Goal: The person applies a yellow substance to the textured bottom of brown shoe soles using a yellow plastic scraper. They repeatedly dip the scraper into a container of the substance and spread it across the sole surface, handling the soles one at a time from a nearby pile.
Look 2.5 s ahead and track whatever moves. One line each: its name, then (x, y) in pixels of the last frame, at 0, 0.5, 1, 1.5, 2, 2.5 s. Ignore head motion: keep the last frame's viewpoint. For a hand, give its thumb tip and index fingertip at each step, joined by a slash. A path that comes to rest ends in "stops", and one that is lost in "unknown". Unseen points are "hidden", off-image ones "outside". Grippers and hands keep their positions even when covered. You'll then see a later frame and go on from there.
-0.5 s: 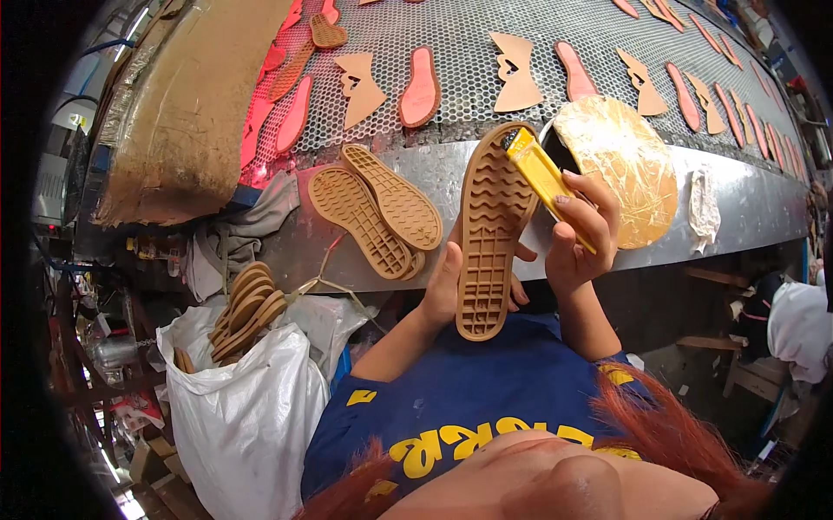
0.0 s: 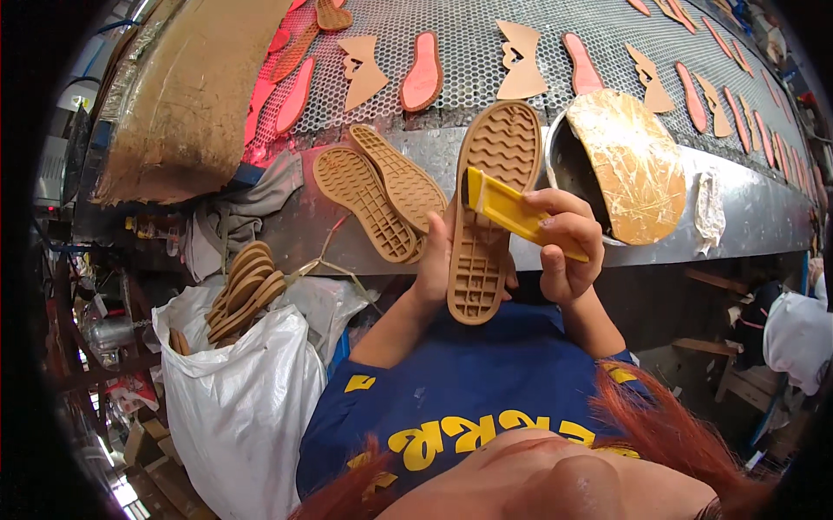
brown shoe sole: (488, 208) (463, 189) (475, 193) (487, 204) (483, 192) (421, 206)
yellow plastic scraper: (517, 212) (500, 268) (516, 253) (518, 236) (600, 150) (573, 179)
left hand: (421, 212)/(492, 192) (397, 173)/(480, 160) (422, 158)/(490, 156) (442, 163)/(506, 171) (443, 170)/(494, 162) (457, 236)/(386, 164)
right hand: (543, 249)/(546, 221) (528, 295)/(526, 274) (569, 242)/(554, 230) (550, 199)/(535, 186) (637, 159)/(627, 144) (586, 185)/(582, 179)

